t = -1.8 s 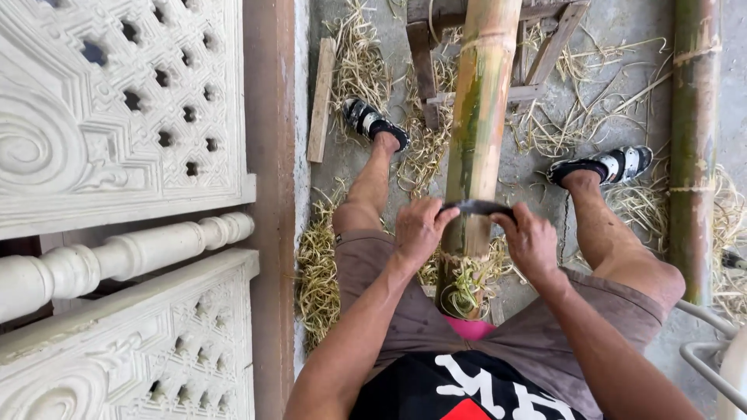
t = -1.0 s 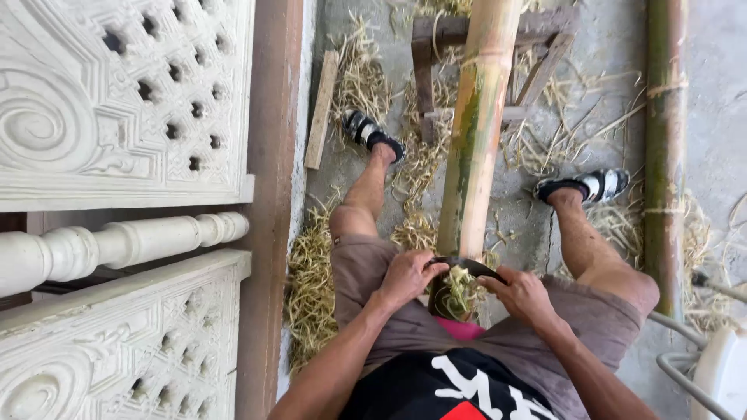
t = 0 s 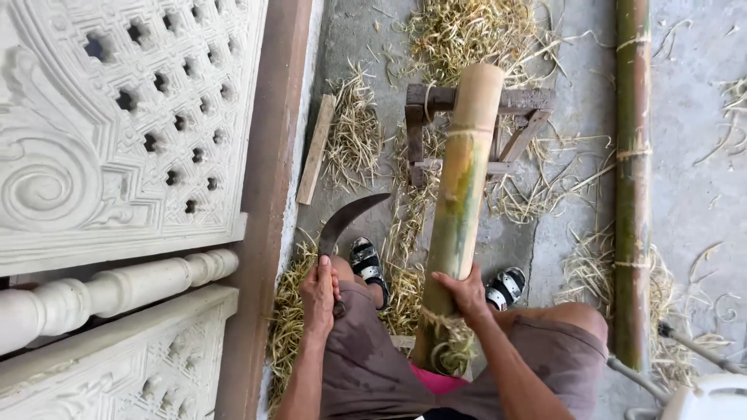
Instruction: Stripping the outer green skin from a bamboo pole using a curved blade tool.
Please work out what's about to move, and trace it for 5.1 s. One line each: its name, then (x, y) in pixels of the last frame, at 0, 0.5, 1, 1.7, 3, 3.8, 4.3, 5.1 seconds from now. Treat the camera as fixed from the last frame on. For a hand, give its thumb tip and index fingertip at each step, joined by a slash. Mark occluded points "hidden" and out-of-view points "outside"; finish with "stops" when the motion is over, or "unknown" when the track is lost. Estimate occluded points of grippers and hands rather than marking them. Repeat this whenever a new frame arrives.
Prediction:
curved sickle blade: (334, 229) (346, 226) (378, 227) (473, 197) (475, 196) (486, 128) (469, 224) (478, 134)
short, partly peeled bamboo pole: (460, 210) (467, 219) (473, 229) (463, 230) stops
left hand: (323, 260)/(335, 274) (337, 253)/(347, 271) (367, 256)/(370, 273) (452, 198)/(437, 209) (468, 191)/(445, 197) (474, 133)/(452, 142) (457, 216)/(434, 223) (465, 137)/(446, 147)
right hand: (438, 278)/(475, 267) (441, 273)/(484, 267) (444, 279)/(488, 272) (512, 192)/(520, 188) (497, 216)/(499, 224) (501, 140)/(516, 153) (491, 238)/(504, 251) (497, 143)/(509, 155)

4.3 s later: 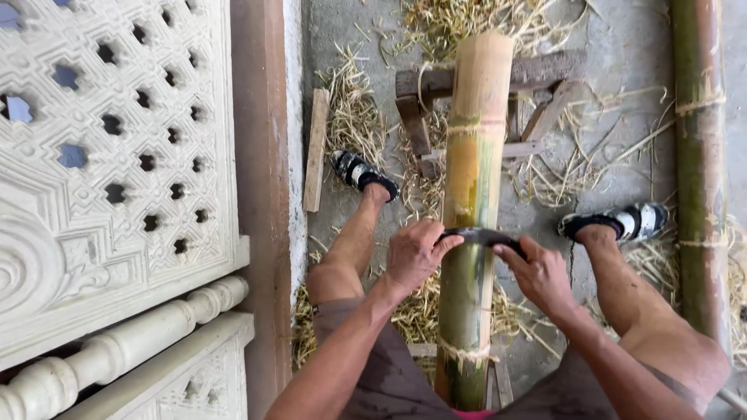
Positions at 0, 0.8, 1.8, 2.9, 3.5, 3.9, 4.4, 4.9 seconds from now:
curved sickle blade: (476, 234) (480, 120) (477, 82) (488, 162) (500, 102) (500, 185) (480, 334) (504, 117)
left hand: (459, 237)/(434, 242) (463, 129)/(442, 141) (460, 90)/(438, 102) (468, 171)/(452, 182) (481, 111)/(456, 125) (486, 193)/(462, 198) (472, 335)/(443, 336) (482, 127)/(460, 140)
right hand: (505, 245)/(521, 256) (504, 128)/(522, 138) (497, 90)/(522, 101) (509, 171)/(522, 174) (519, 114)/(535, 122) (518, 196)/(533, 203) (505, 343)/(517, 350) (523, 126)/(537, 132)

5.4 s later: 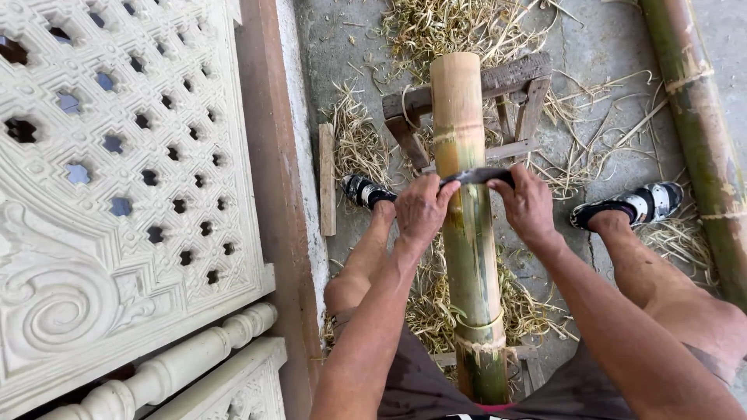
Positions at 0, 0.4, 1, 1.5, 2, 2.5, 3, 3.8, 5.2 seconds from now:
curved sickle blade: (474, 175) (480, 294) (468, 111) (481, 181) (490, 335) (472, 111) (480, 173) (483, 216) (485, 301)
left hand: (458, 185)/(438, 197) (467, 299)/(443, 305) (450, 120)/(433, 135) (464, 190)/(444, 202) (479, 340)/(452, 347) (455, 118)/(440, 133) (464, 181)/(444, 193) (464, 226)/(443, 240) (479, 314)/(453, 320)
right hand: (491, 184)/(513, 188) (502, 298)/(522, 306) (487, 116)/(497, 117) (498, 186)/(513, 192) (510, 346)/(533, 351) (490, 115)/(499, 117) (496, 178)/(513, 184) (497, 219)/(504, 222) (506, 314)/(520, 312)

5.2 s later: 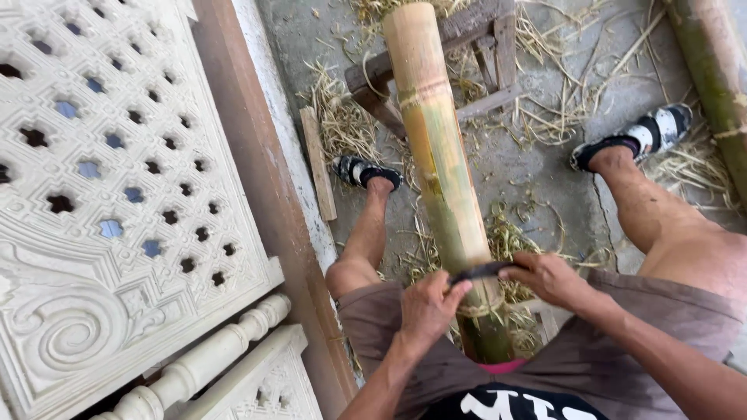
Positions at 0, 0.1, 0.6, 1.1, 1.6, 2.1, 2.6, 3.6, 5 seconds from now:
curved sickle blade: (479, 271) (467, 225) (442, 96) (470, 197) (484, 300) (474, 277) (468, 262) (502, 330) (411, 70)
left hand: (470, 285)/(446, 294) (455, 239)/(436, 253) (424, 111)/(410, 125) (457, 210)/(437, 221) (472, 310)/(451, 319) (459, 292)/(440, 304) (451, 276)/(432, 283) (487, 346)/(467, 347) (395, 82)/(382, 95)
right hand: (504, 280)/(519, 276) (492, 227)/(505, 227) (459, 93)/(470, 91) (485, 199)/(505, 197) (508, 302)/(523, 299) (498, 273)/(512, 275) (488, 264)/(506, 263) (519, 332)/(531, 324) (435, 75)/(450, 72)

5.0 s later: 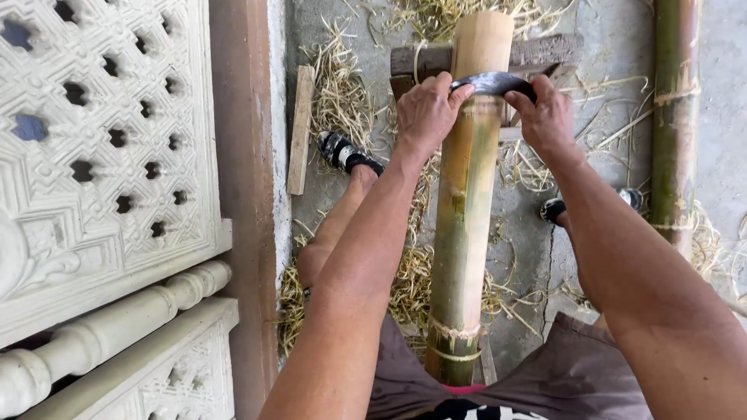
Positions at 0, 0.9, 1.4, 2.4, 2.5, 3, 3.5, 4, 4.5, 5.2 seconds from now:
curved sickle blade: (488, 83) (472, 264) (483, 80) (462, 320) (462, 293) (474, 85) (477, 196) (455, 320) (469, 98) (472, 141)
left hand: (472, 87)/(447, 95) (452, 267)/(435, 275) (469, 86)/(442, 97) (447, 318)/(422, 317) (446, 303)/(423, 306) (459, 93)/(437, 104) (463, 203)/(439, 205) (440, 317)/(416, 316) (452, 104)/(434, 117) (453, 150)/(432, 157)
right hand: (508, 98)/(521, 102) (497, 277)/(510, 281) (500, 92)/(520, 96) (480, 338)/(501, 341) (486, 310)/(501, 314) (496, 92)/(514, 103) (499, 209)/(522, 218) (476, 338)/(500, 345) (490, 107)/(510, 108) (494, 150)/(517, 162)

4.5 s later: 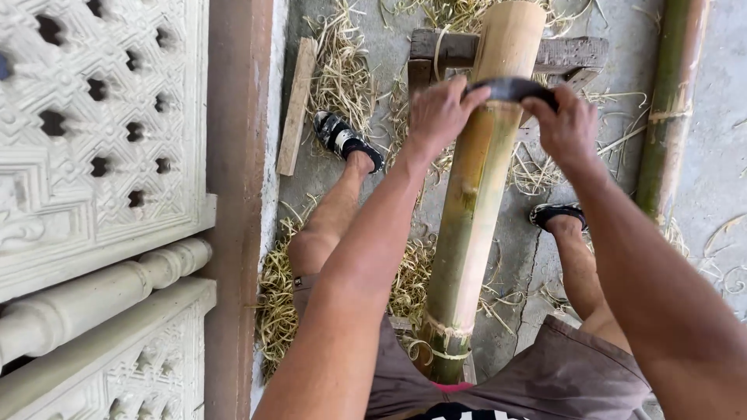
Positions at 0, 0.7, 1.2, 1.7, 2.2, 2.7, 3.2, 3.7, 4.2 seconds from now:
curved sickle blade: (504, 89) (503, 136) (487, 227) (456, 292) (507, 62) (505, 129) (488, 228) (455, 306) (513, 123)
left hand: (487, 94)/(462, 105) (484, 143)/(457, 148) (470, 230)/(446, 227) (442, 294)/(418, 291) (487, 74)/(466, 79) (487, 136)/(463, 136) (470, 233)/(448, 229) (441, 311)/(418, 303) (494, 128)/(466, 134)
right hand: (525, 102)/(545, 106) (523, 149)/(544, 164) (504, 240)/(529, 256) (476, 321)/(490, 325) (527, 78)/(550, 91) (527, 145)/(552, 156) (509, 244)/(534, 261) (481, 329)/(502, 342) (535, 131)/(549, 145)

